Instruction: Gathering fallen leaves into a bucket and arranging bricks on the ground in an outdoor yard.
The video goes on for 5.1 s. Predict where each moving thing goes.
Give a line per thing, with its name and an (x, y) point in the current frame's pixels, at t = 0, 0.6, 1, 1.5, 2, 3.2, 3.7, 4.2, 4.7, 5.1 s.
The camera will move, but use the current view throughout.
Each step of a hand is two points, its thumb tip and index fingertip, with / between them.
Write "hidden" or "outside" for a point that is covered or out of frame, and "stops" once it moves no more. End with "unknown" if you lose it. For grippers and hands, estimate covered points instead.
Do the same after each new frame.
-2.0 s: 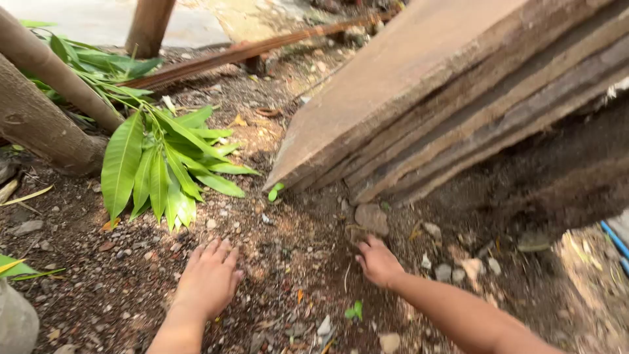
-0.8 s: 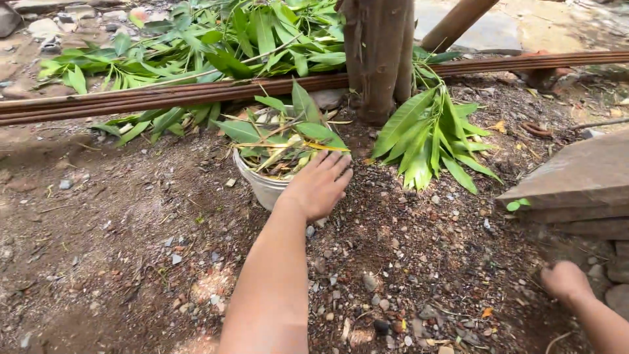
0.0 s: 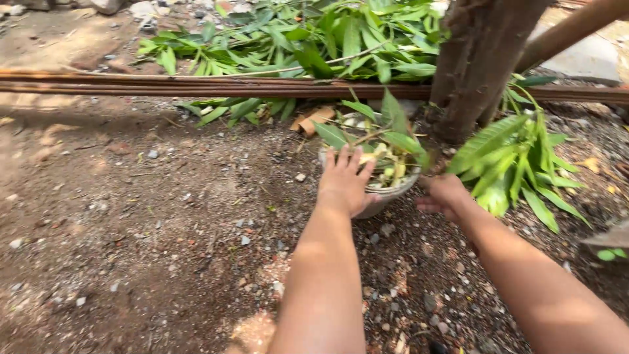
white plastic bucket of leaves: (378, 177) (370, 164) (281, 159) (179, 146) outside outside outside stops
left hand: (380, 195)/(372, 158) (345, 192)/(359, 165) (277, 160)/(265, 123) (180, 152)/(166, 113) outside outside outside outside outside outside
right hand: (420, 177)/(431, 184) (417, 176)/(413, 178) (322, 155)/(331, 154) (215, 114)/(221, 118) outside outside outside outside outside outside

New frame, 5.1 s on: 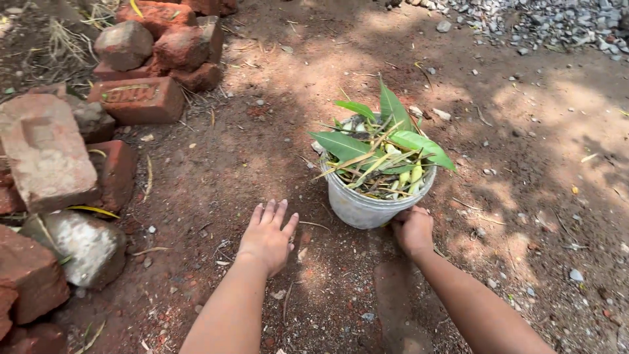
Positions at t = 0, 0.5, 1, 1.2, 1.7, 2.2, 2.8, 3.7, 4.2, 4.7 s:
small yellow leaf: (390, 216) (390, 216) (390, 216) (390, 216) (397, 214) (436, 175) hidden hidden hidden hidden
left hand: (290, 244)/(294, 212) (290, 245)/(295, 215) (326, 205)/(341, 156) (349, 217)/(361, 181) (331, 199)/(331, 193) (317, 197)/(324, 176) (334, 198)/(351, 165) (334, 257)/(351, 183) stops
right hand: (394, 221)/(395, 219) (427, 201)/(429, 205) (415, 155)/(408, 149) (437, 170)/(432, 173) (396, 226)/(393, 218) (438, 179)/(431, 185) (369, 179)/(369, 176) (467, 276)/(450, 257) (446, 286)/(433, 264) (459, 293)/(433, 269)

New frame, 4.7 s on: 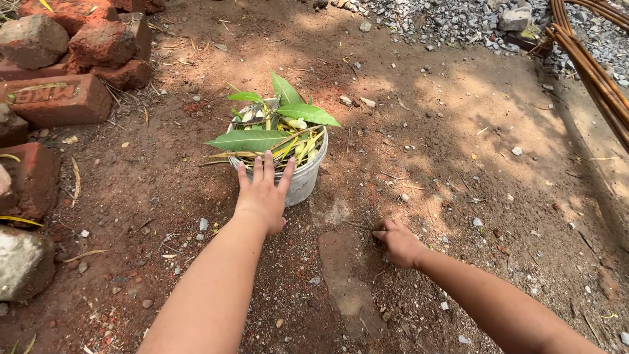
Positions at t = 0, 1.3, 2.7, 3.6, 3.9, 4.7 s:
long narrow yellow leaf: (20, 220) (20, 220) (20, 220) (20, 220) (23, 211) (5, 216)
left hand: (280, 223)/(290, 157) (129, 215)/(133, 148) outside outside outside outside
right hand: (394, 247)/(373, 231) (281, 182)/(280, 175) (62, 232)/(26, 215) (85, 220)/(59, 218) (24, 223)/(23, 218) (1, 234)/(20, 213)

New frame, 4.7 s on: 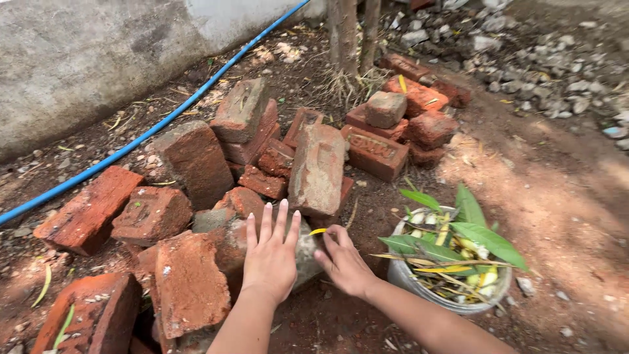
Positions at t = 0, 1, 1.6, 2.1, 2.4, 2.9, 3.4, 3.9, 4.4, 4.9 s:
long narrow yellow leaf: (318, 232) hidden (446, 235) stops
left hand: (284, 251)/(295, 212) (318, 277)/(338, 241) (336, 271)/(354, 234) (332, 277)/(352, 242) (333, 276)/(354, 238) (341, 272)/(362, 234) (339, 293)/(366, 256) (335, 299)/(364, 256) (337, 282)/(358, 248) (333, 285)/(357, 252)
right hand: (319, 251)/(328, 237) (412, 248)/(421, 251) (493, 235)/(517, 227) (399, 304)/(400, 289) (391, 282)/(383, 262) (503, 209)/(501, 206) (494, 322)/(486, 300) (537, 262)/(531, 257) (520, 241)/(514, 244) outside/(468, 337)

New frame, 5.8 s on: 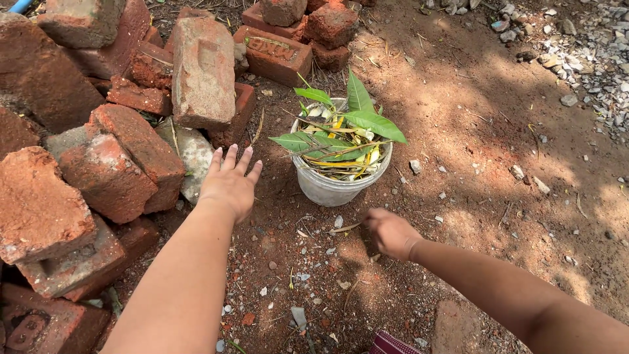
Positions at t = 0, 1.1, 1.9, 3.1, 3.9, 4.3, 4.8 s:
white plastic bucket of leaves: (341, 157) (341, 157) (341, 157) (341, 157) (327, 158) (314, 191) (318, 192)
curved dry brown leaf: (346, 227) (364, 213) hidden hidden hidden hidden hidden
left hand: (234, 197)/(260, 160) (243, 211)/(262, 168) (241, 201)/(261, 164) (234, 188)/(250, 157) (276, 157)/(264, 121) (279, 146)/(241, 133) (282, 154)/(262, 153)
right hand: (378, 233)/(367, 224) (380, 216)/(380, 216) (353, 241)/(351, 236) (351, 132)/(357, 136) (370, 151)/(362, 162) (356, 155)/(350, 171) (358, 139)/(355, 170)

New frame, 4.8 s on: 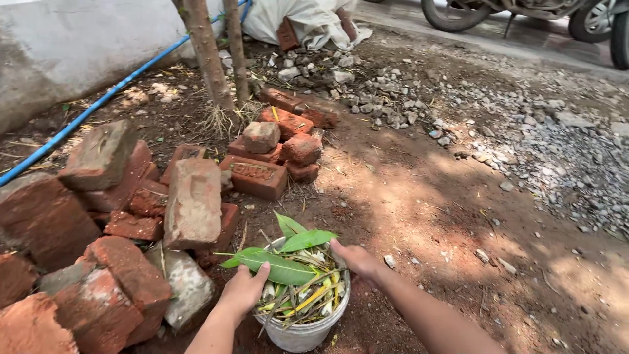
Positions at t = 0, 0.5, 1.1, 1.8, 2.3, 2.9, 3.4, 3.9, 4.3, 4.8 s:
white plastic bucket of leaves: (300, 300) (304, 295) (311, 296) (340, 274) (375, 253) (503, 237) (551, 299) (484, 258) stops
left hand: (266, 265)/(248, 264) (269, 274)/(255, 277) (268, 287)/(256, 264) (298, 268)/(294, 252) (339, 250)/(328, 230) (461, 217)/(457, 202) (519, 273)/(512, 260) (454, 246)/(452, 237) (445, 241)/(452, 232) (442, 241)/(453, 229)
right hand: (333, 243)/(334, 271) (337, 251)/(340, 259) (326, 238)/(339, 239) (377, 236)/(375, 245) (409, 230)/(406, 230) (571, 243)/(562, 237) outside outside outside outside

